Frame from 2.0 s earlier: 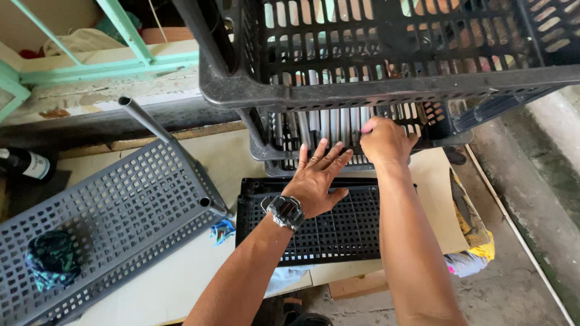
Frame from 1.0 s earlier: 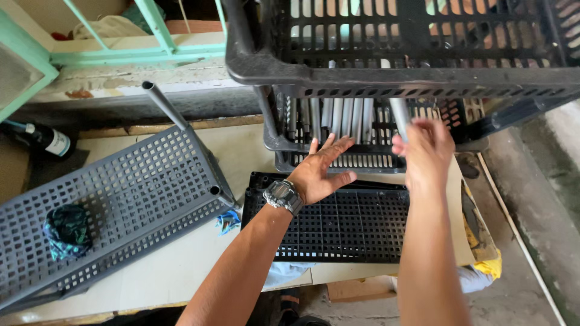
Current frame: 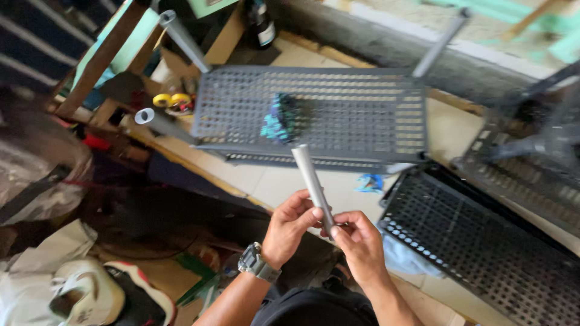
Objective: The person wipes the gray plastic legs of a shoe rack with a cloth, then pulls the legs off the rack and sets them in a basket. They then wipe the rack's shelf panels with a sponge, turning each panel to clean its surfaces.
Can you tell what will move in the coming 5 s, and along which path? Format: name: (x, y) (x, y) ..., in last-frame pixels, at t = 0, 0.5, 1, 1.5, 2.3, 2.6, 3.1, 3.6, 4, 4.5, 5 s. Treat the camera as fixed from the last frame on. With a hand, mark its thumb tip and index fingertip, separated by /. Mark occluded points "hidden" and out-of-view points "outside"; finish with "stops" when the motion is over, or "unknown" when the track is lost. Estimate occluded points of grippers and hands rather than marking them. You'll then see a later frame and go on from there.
gray plastic rack leg: (314, 190) (240, 201) (236, 205) (313, 203) (314, 211) (317, 202) (301, 212) (305, 194) (312, 183) (319, 202) (322, 204)
teal and navy patterned cloth: (283, 119) (274, 123) (303, 130) (325, 214) (344, 171) (291, 217) (294, 192) (363, 171) (308, 207) (324, 183) (317, 190)
left hand: (317, 209)/(321, 193) (236, 213)/(248, 202) (238, 216)/(253, 203) (298, 209)/(319, 206) (293, 221)/(319, 221) (292, 215)/(314, 224) (289, 214)/(302, 231) (277, 213)/(290, 218) (297, 218)/(294, 199) (305, 232)/(312, 225) (292, 219)/(316, 231)
right hand: (333, 230)/(333, 222) (287, 133)/(301, 116) (317, 126)/(316, 115) (333, 224)/(340, 203) (356, 176)/(350, 159) (297, 240)/(304, 218) (301, 202)/(312, 194) (390, 149)/(370, 152) (321, 215)/(321, 202) (345, 179)/(346, 169) (363, 182)/(324, 162)

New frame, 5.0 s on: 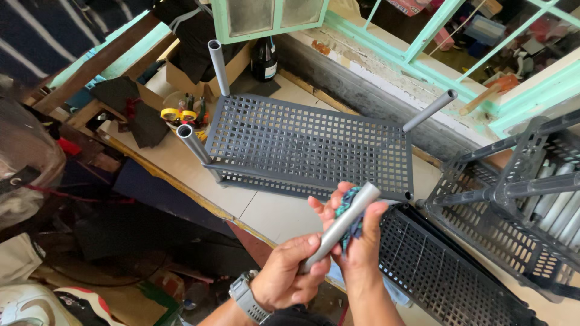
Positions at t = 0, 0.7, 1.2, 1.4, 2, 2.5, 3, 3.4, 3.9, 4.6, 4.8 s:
gray plastic rack leg: (341, 226) (342, 214) (329, 198) (333, 200) (331, 216) (332, 215) (336, 199) (316, 232) (324, 218) (321, 208) (326, 211)
teal and navy patterned cloth: (352, 214) (341, 212) (325, 213) (327, 217) (358, 194) (350, 199) (305, 232) (319, 216) (304, 231) (326, 224) (318, 223)
left hand: (312, 238)/(332, 251) (303, 229)/(327, 256) (312, 234)/(314, 242) (312, 234)/(300, 231) (321, 248)/(303, 249) (322, 248)/(307, 246) (309, 244)/(317, 238) (311, 254)/(305, 236) (297, 231)/(309, 250) (297, 222)/(309, 239) (310, 238)/(300, 232)
right hand: (384, 211)/(344, 188) (346, 216)/(335, 194) (338, 219)/(323, 195) (325, 230)/(330, 201) (363, 189)/(364, 170) (357, 201)/(363, 176) (318, 238)/(313, 219) (321, 223)/(322, 205) (303, 248)/(298, 226) (346, 216)/(321, 202) (334, 214)/(315, 201)

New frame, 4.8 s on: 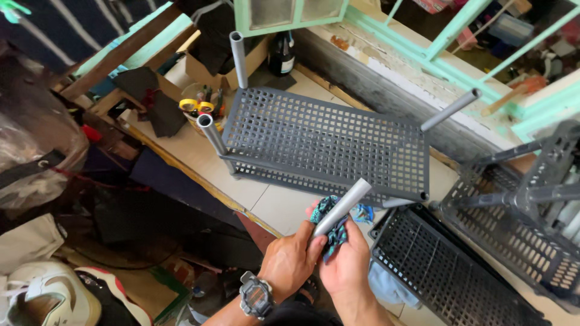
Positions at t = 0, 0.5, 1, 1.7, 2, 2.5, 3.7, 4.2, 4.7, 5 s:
gray plastic rack leg: (339, 211) (332, 235) (333, 222) (335, 230) (338, 220) (305, 236) (329, 216) (318, 230) (324, 233) (325, 227)
teal and navy patterned cloth: (330, 223) (375, 204) (396, 220) (379, 186) (305, 254) (337, 247) (304, 243) (366, 186) (327, 221) (366, 205)
left hand: (322, 238)/(312, 231) (321, 258)/(308, 249) (309, 226)/(330, 244) (305, 232)/(329, 237) (309, 229)/(323, 245) (300, 231)/(296, 215) (306, 224)/(321, 228) (298, 232)/(320, 239) (315, 258)/(318, 236) (316, 263)/(314, 238)
right hand: (347, 215)/(328, 201) (388, 190)/(370, 176) (403, 231)/(418, 206) (388, 200)/(383, 185) (311, 263)/(304, 251) (337, 257)/(328, 232) (320, 259)/(309, 244) (373, 196)/(372, 182) (339, 231)/(330, 222) (378, 216)/(372, 201)

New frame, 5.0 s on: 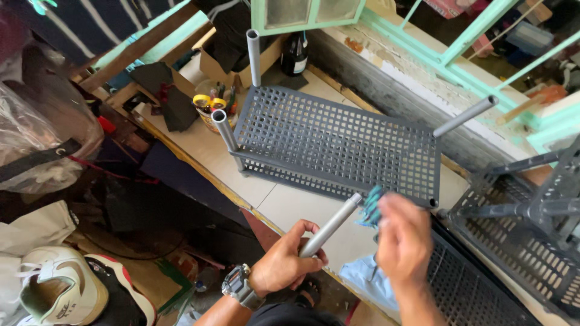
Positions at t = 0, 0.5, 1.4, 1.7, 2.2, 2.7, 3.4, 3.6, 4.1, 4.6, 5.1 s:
gray plastic rack leg: (330, 226) (330, 233) (333, 226) (341, 228) (328, 226) (341, 216) (329, 222) (327, 215) (336, 221) (337, 216) (322, 221)
teal and navy patterned cloth: (372, 206) (356, 199) (390, 198) (312, 241) (387, 196) (319, 238) (375, 194) (382, 203) (317, 229) (313, 233) (387, 194)
left hand: (320, 262)/(318, 237) (321, 263)/(321, 253) (320, 257)/(318, 241) (325, 256)/(325, 245) (315, 252)/(319, 246) (325, 259)/(328, 243) (320, 259)/(328, 243) (316, 249)/(327, 232) (314, 266)/(326, 248) (312, 256)/(322, 245) (312, 257)/(324, 236)
right hand: (384, 217)/(379, 202) (364, 211)/(356, 205) (398, 213)/(399, 200) (324, 258)/(314, 244) (397, 202)/(397, 190) (339, 257)/(328, 245) (388, 193)/(384, 186) (396, 206)/(392, 197) (335, 242)/(324, 233) (322, 251)/(313, 241) (406, 189)/(401, 181)

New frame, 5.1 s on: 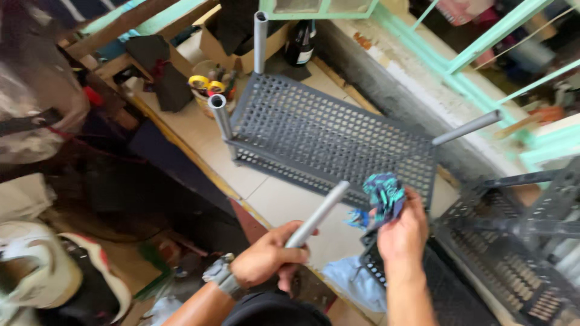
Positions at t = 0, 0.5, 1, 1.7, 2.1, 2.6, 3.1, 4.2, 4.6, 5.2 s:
gray plastic rack leg: (316, 217) (324, 210) (324, 231) (325, 219) (320, 219) (308, 228) (310, 237) (344, 255) (347, 262) (351, 251)
teal and navy patterned cloth: (384, 196) (355, 220) (350, 206) (307, 230) (318, 220) (344, 188) (335, 235) (334, 262) (384, 236) (364, 244)
left hand: (303, 253)/(317, 232) (312, 244)/(320, 229) (310, 261)/(325, 240) (305, 260)/(311, 250) (307, 257)/(306, 245) (293, 264)/(296, 248) (303, 265)/(299, 243) (331, 289)/(329, 267) (332, 280)/(328, 279) (340, 277)/(330, 282)
right hand: (404, 193)/(400, 184) (358, 235)/(367, 200) (355, 206)/(360, 196) (309, 232)/(318, 220) (323, 218)/(329, 211) (357, 185)/(358, 186) (341, 238)/(337, 226) (335, 269)/(339, 258) (397, 234)/(384, 236) (372, 247)/(356, 234)

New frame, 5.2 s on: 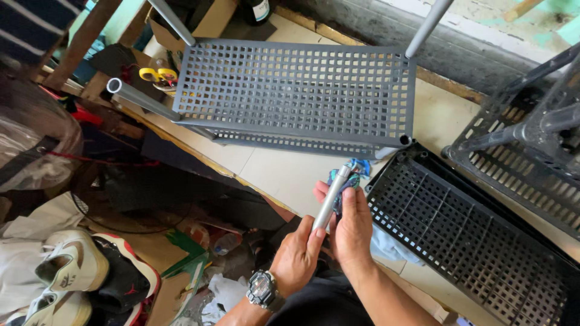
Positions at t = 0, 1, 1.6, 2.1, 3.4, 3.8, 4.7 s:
gray plastic rack leg: (331, 199) (271, 178) (276, 197) (273, 221) (308, 263) (340, 222) (327, 212)
teal and navy patterned cloth: (344, 188) (294, 225) (337, 209) (323, 205) (366, 245) (379, 186) (334, 177)
left hand: (321, 228)/(316, 235) (270, 188)/(291, 186) (281, 198)/(288, 198) (310, 225)/(306, 217) (313, 263)/(328, 280) (324, 239)/(333, 231) (320, 199)/(335, 207)
right hand: (351, 189)/(337, 180) (307, 239)/(298, 218) (339, 221)/(348, 193) (323, 205)/(323, 204) (364, 252)/(354, 233) (396, 178)/(370, 183) (336, 192)/(338, 169)

